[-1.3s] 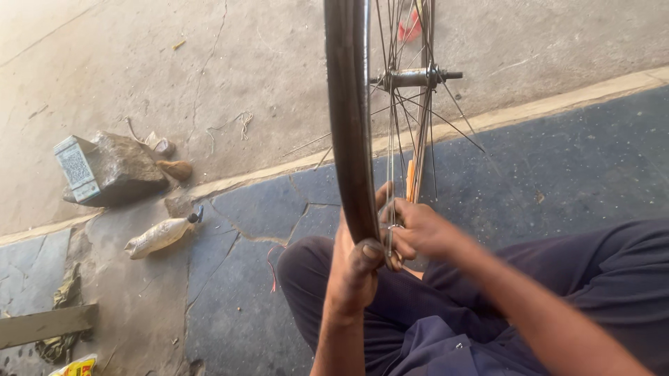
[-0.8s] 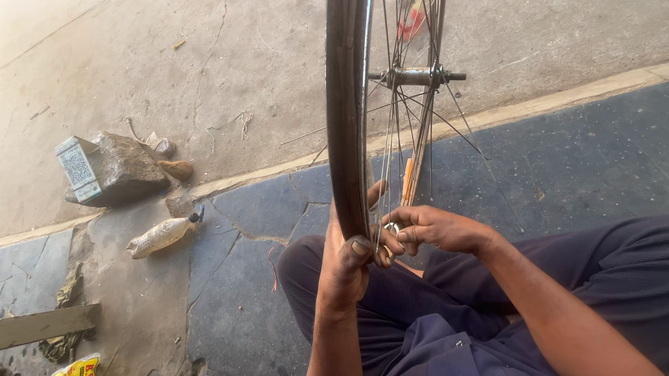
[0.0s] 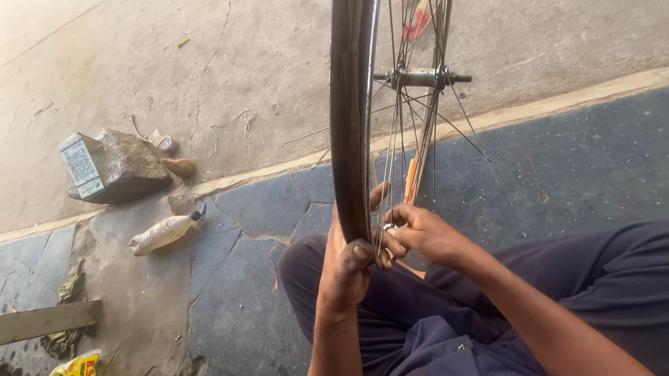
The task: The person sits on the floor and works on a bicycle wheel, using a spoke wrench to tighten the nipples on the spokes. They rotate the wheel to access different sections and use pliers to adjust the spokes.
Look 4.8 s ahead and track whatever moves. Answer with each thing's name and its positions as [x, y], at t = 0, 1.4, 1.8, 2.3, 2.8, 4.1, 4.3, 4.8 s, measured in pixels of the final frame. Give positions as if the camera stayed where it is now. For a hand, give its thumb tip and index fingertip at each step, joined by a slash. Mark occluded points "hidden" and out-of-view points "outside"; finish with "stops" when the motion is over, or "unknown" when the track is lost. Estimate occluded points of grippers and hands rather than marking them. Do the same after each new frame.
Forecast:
left hand: [359, 248]/[366, 186] [363, 249]/[367, 181] [374, 250]/[377, 184] [375, 255]/[380, 187] [366, 252]/[372, 186] [360, 262]/[374, 191] [373, 258]/[387, 189] [361, 254]/[367, 184]
right hand: [390, 231]/[384, 222] [389, 229]/[392, 212] [378, 226]/[391, 208] [375, 230]/[394, 216] [405, 238]/[387, 221] [396, 234]/[380, 213] [373, 232]/[388, 213] [397, 238]/[378, 224]

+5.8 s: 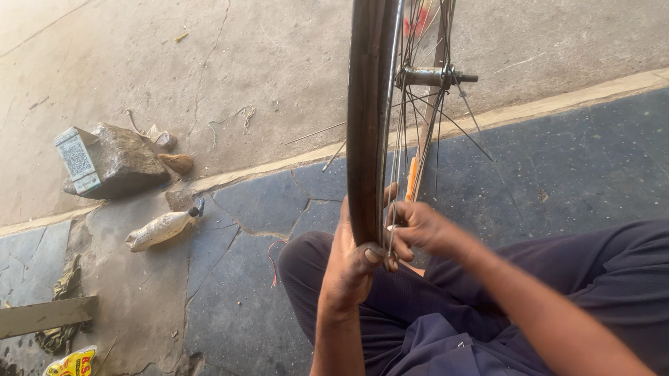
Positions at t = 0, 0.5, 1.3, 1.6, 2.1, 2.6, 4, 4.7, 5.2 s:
right hand: [383, 230]/[382, 229] [401, 234]/[381, 208] [382, 222]/[387, 217] [383, 230]/[384, 209] [379, 233]/[388, 230] [373, 231]/[399, 211] [390, 236]/[382, 227] [398, 239]/[386, 234] [401, 226]/[380, 207]

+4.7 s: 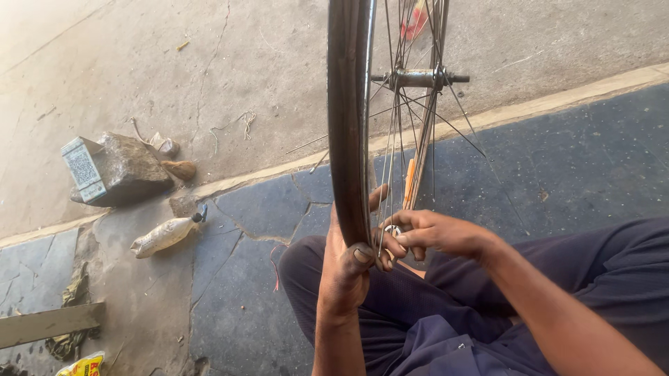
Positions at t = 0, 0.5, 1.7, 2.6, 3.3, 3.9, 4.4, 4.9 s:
metal bicycle wheel with orange reflector: [415, 78] [416, 76] [413, 77] [405, 77] [418, 77] [435, 79] [430, 81] [419, 75]
left hand: [361, 252]/[360, 186] [367, 247]/[370, 183] [348, 249]/[357, 180] [353, 245]/[360, 180] [366, 249]/[361, 177] [393, 258]/[373, 174] [384, 252]/[369, 171] [368, 250]/[367, 178]
right hand: [396, 237]/[384, 232] [398, 224]/[377, 206] [390, 224]/[379, 226] [374, 225]/[387, 210] [390, 228]/[378, 224] [393, 238]/[393, 221] [392, 230]/[394, 236] [392, 233]/[404, 228]

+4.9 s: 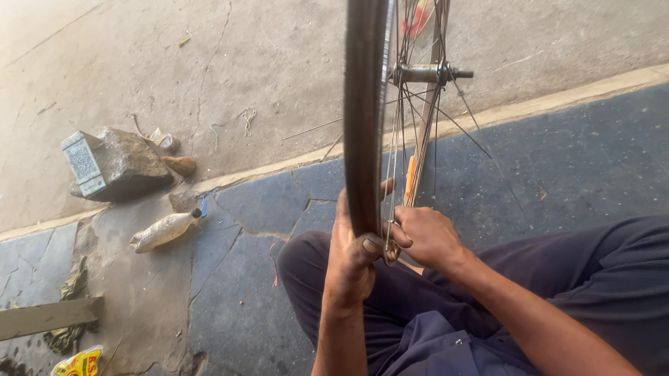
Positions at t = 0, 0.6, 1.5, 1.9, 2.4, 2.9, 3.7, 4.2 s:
metal bicycle wheel with orange reflector: [420, 73] [431, 73] [425, 73] [413, 74] [367, 75] [310, 158] [350, 132] [350, 127]
round silver spoke wrench: hidden hidden hidden [415, 203] [424, 272] [437, 241] [454, 213] [454, 214]
left hand: [370, 247]/[368, 177] [380, 245]/[368, 169] [369, 242]/[368, 177] [351, 234]/[359, 176] [288, 204]/[340, 165] [248, 245]/[290, 196] [349, 221]/[375, 214] [405, 203]/[421, 201]
right hand: [393, 232]/[404, 227] [386, 223]/[381, 224] [387, 221]/[398, 227] [422, 197]/[409, 193] [405, 243]/[400, 249] [425, 213]/[422, 208] [442, 183]/[448, 187] [444, 187]/[445, 190]

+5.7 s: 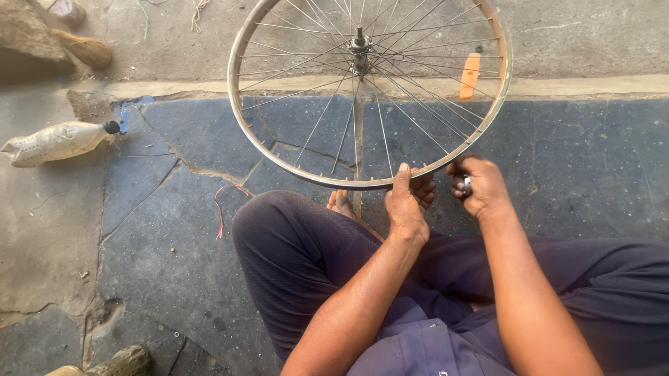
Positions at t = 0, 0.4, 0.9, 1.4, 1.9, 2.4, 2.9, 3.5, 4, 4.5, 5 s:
metal bicycle wheel with orange reflector: [361, 59] [357, 52] [361, 48] [362, 52] [363, 52] [363, 54] [361, 53] [366, 59] [377, 71] [407, 77] [404, 74]
round silver spoke wrench: [466, 185] [459, 182] [467, 178] [448, 187] [462, 182] [461, 182] [464, 182] [450, 197] [439, 210] [438, 234] [462, 182]
left hand: [403, 168]/[421, 172] [388, 159]/[412, 166] [398, 160]/[419, 167] [398, 161]/[417, 169] [394, 161]/[415, 169] [396, 163]/[415, 171] [396, 162]/[417, 171] [434, 144]/[407, 123] [410, 136]/[380, 122] [421, 160]/[378, 126] [416, 156]/[364, 128]
right hand: [460, 160]/[456, 160] [457, 147]/[450, 151] [461, 150]/[457, 154] [439, 168]/[433, 163] [456, 154]/[449, 158] [456, 157]/[449, 159] [456, 156]/[450, 159] [445, 151]/[446, 162] [433, 174]/[432, 185] [430, 203]/[431, 212] [471, 174]/[466, 168]

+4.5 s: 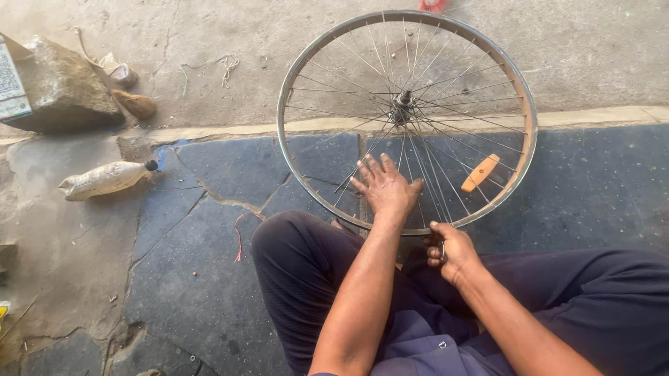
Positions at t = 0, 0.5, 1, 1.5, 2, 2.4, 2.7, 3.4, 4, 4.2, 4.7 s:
round silver spoke wrench: [442, 252] [459, 199] [436, 214] [471, 195] [460, 204] [472, 206] [451, 200] [445, 211] [450, 213] [440, 211] [443, 210]
left hand: [421, 182]/[380, 153] [416, 179]/[368, 156] [396, 179]/[389, 163] [431, 169]/[400, 156] [415, 168]/[407, 156] [420, 169]/[415, 161] [439, 184]/[410, 151] [404, 174]/[403, 142] stops
right hand: [432, 222]/[434, 231] [466, 192]/[461, 186] [432, 212]/[429, 203] [472, 185]/[470, 184] [456, 197]/[452, 194] [468, 200]/[471, 191] [447, 199]/[451, 191] [434, 201]/[439, 202] [448, 205]/[446, 206] [439, 207]/[434, 203] [434, 206]/[440, 205]

